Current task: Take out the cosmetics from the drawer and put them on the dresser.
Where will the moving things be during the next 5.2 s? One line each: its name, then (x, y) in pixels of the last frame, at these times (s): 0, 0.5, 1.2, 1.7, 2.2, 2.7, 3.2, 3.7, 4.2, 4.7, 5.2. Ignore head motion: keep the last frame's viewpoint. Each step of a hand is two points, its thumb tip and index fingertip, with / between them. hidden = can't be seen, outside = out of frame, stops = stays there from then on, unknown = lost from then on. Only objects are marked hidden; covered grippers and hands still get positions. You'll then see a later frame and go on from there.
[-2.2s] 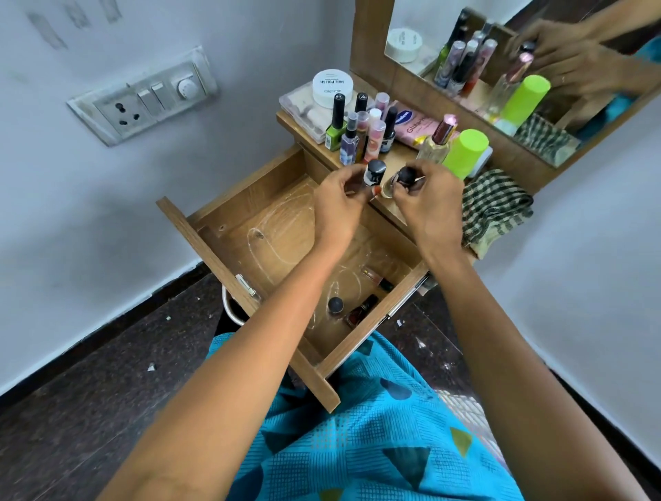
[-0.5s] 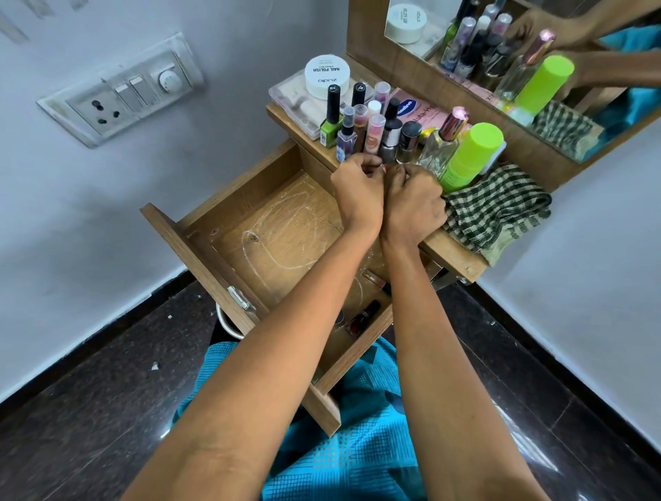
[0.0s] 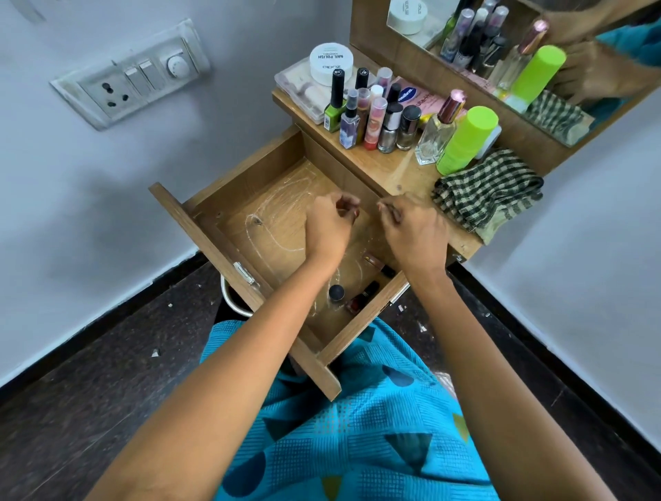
glitter nail polish bottle with black cap: (336, 295) (333, 295) (341, 224) (380, 142) (394, 140) stops
peach lip gloss tube: (379, 265) (372, 260) (379, 210) (417, 150) (410, 147) stops
dark red nail polish bottle: (362, 297) (362, 297) (362, 297) (362, 297) (362, 297) (362, 297) (362, 297) (355, 305) (348, 310) (339, 299) (349, 275)
left hand: (353, 209)/(360, 201) (326, 305)/(342, 283) (357, 240)/(351, 219) (392, 152)/(386, 133) (388, 160)/(382, 138) (381, 163)/(379, 143) (362, 230)/(368, 222) (294, 265)/(262, 235) (295, 262)/(255, 236) stops
right hand: (383, 200)/(384, 200) (386, 250)/(389, 236) (378, 217)/(384, 210) (411, 159)/(417, 149) (406, 162)/(414, 149) (412, 161)/(417, 154) (399, 202)/(398, 191) (357, 285)/(372, 263) (354, 299)/(349, 292) (347, 302)/(345, 287) (349, 277)/(345, 266)

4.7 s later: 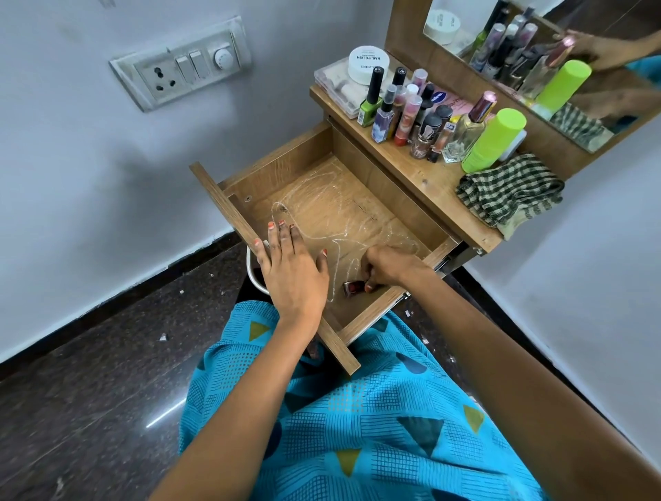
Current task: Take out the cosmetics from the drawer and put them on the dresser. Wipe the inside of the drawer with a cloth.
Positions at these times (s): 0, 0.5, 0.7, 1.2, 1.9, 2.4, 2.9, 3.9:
dark red nail polish bottle: (357, 287) (371, 263) (389, 215) (408, 138) stops
checkered cloth: (510, 193) (510, 193) (510, 193) (510, 193) (510, 193) (481, 196) (507, 192) (431, 224)
left hand: (321, 243)/(287, 218) (322, 243)/(286, 216) (321, 243)/(286, 216) (320, 243)/(286, 217) (323, 242)/(290, 211) (452, 199)/(429, 164) (486, 182)/(460, 166) (405, 214)/(399, 194)
right hand: (366, 289)/(364, 276) (371, 263)/(368, 253) (392, 214)/(389, 199) (415, 128)/(411, 113) (427, 126)/(415, 109) (490, 171)/(487, 158) (526, 179)/(551, 170) (449, 204)/(462, 198)

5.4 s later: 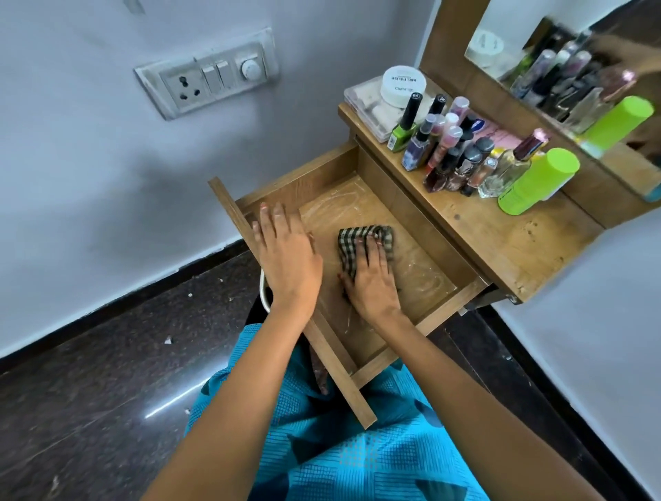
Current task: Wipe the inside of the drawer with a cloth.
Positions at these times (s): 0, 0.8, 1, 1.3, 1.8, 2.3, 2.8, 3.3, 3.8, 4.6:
checkered cloth: (365, 246) (363, 207) (349, 193) (345, 189) (299, 216) (344, 188) (301, 217) (304, 238) (287, 218) (304, 235)
left hand: (303, 228)/(286, 200) (270, 221)/(232, 201) (271, 227)/(234, 200) (267, 226)/(232, 201) (258, 230)/(230, 201) (258, 230)/(224, 201) (256, 226)/(226, 201) stops
right hand: (344, 267)/(362, 234) (350, 222)/(365, 191) (339, 205)/(351, 178) (332, 202)/(342, 176) (295, 231)/(291, 203) (339, 201)/(342, 175) (286, 230)/(282, 206) (291, 256)/(284, 237) (275, 231)/(266, 214) (291, 255)/(279, 228)

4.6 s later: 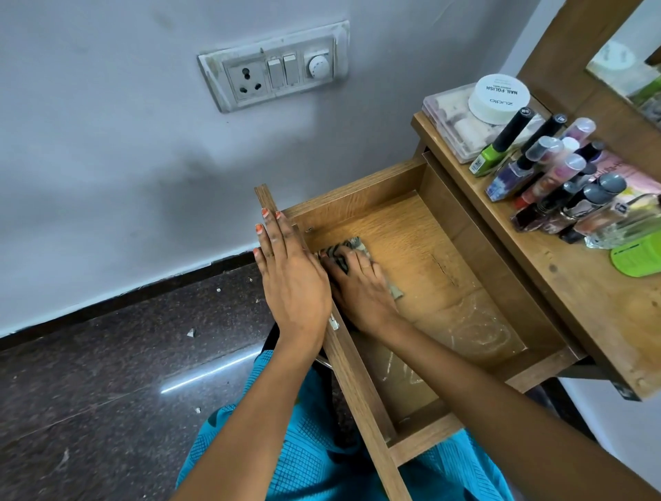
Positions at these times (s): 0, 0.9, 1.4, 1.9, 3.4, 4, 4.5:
checkered cloth: (351, 258) (405, 205) (449, 283) (408, 211) (341, 235) (344, 253) (333, 248)
right hand: (332, 278)/(324, 245) (405, 214)/(401, 193) (447, 295)/(442, 260) (404, 224)/(400, 200) (337, 246)/(324, 222) (338, 275)/(321, 254) (326, 261)/(312, 247)

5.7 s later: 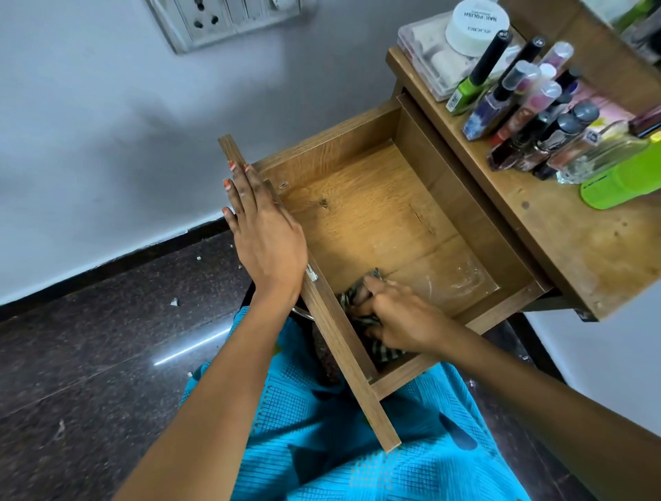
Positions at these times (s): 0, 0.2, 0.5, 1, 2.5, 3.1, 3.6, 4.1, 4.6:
checkered cloth: (366, 313) (363, 311) (378, 230) (360, 227) (400, 185) (445, 245) (421, 206) (448, 252) (439, 255)
right hand: (370, 323)/(355, 306) (375, 317)/(352, 302) (385, 242)/(365, 225) (361, 253)/(337, 221) (410, 205)/(396, 170) (464, 275)/(447, 228) (435, 215)/(422, 196) (478, 273)/(478, 237) (458, 283)/(448, 270)

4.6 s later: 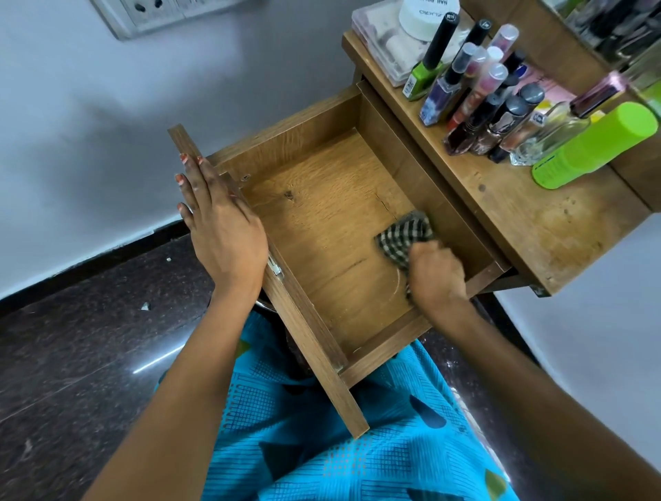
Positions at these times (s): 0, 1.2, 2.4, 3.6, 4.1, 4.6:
checkered cloth: (405, 241) (332, 284) (403, 240) (396, 237) (401, 244) (400, 243)
right hand: (424, 267)/(414, 255) (361, 325)/(344, 285) (428, 255)/(435, 233) (429, 267)/(427, 223) (435, 267)/(430, 222) (435, 265)/(438, 225)

